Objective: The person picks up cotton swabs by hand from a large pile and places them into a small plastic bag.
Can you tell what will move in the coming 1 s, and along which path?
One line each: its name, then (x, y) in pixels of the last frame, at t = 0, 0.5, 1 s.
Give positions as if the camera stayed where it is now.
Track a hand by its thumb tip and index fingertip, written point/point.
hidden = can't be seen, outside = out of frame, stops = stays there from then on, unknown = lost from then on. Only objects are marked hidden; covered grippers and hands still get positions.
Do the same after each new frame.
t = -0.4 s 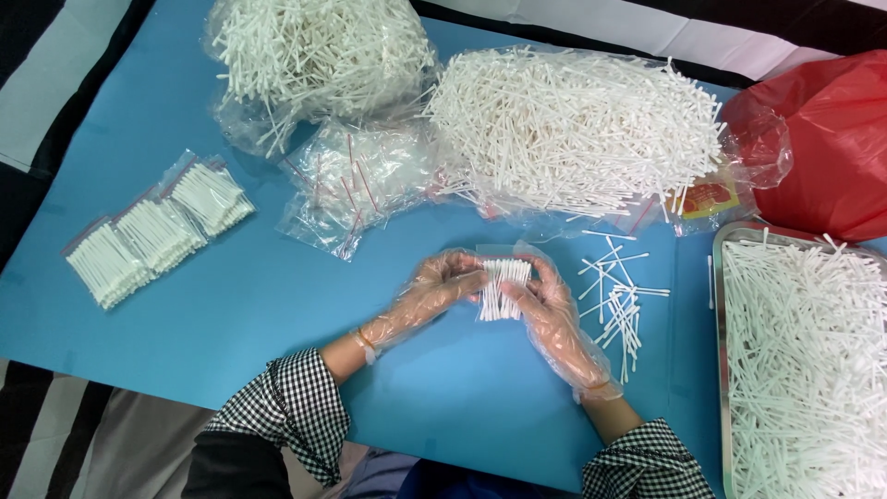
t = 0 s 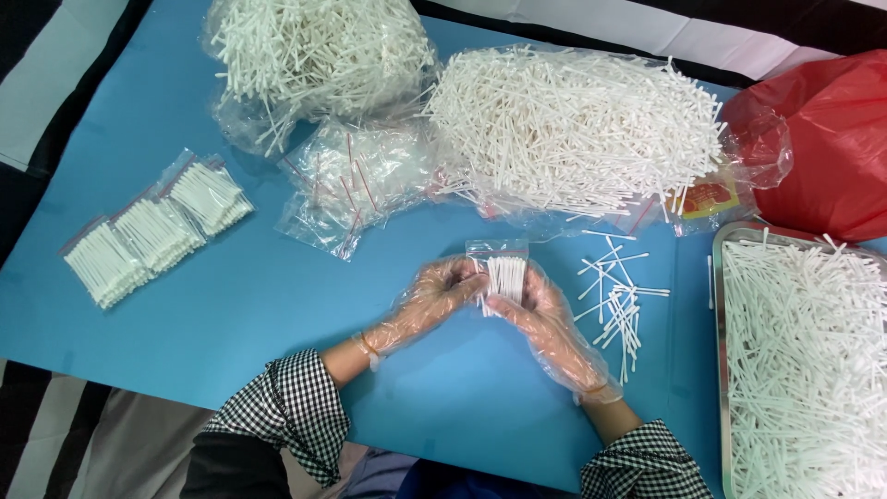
small clear plastic bag of cotton swabs: (502, 277) (491, 284) (481, 292)
left hand: (487, 278)/(478, 285) (494, 288)/(484, 290) (501, 287)/(502, 279)
right hand: (473, 297)/(489, 277) (483, 292)/(487, 311) (492, 301)/(481, 282)

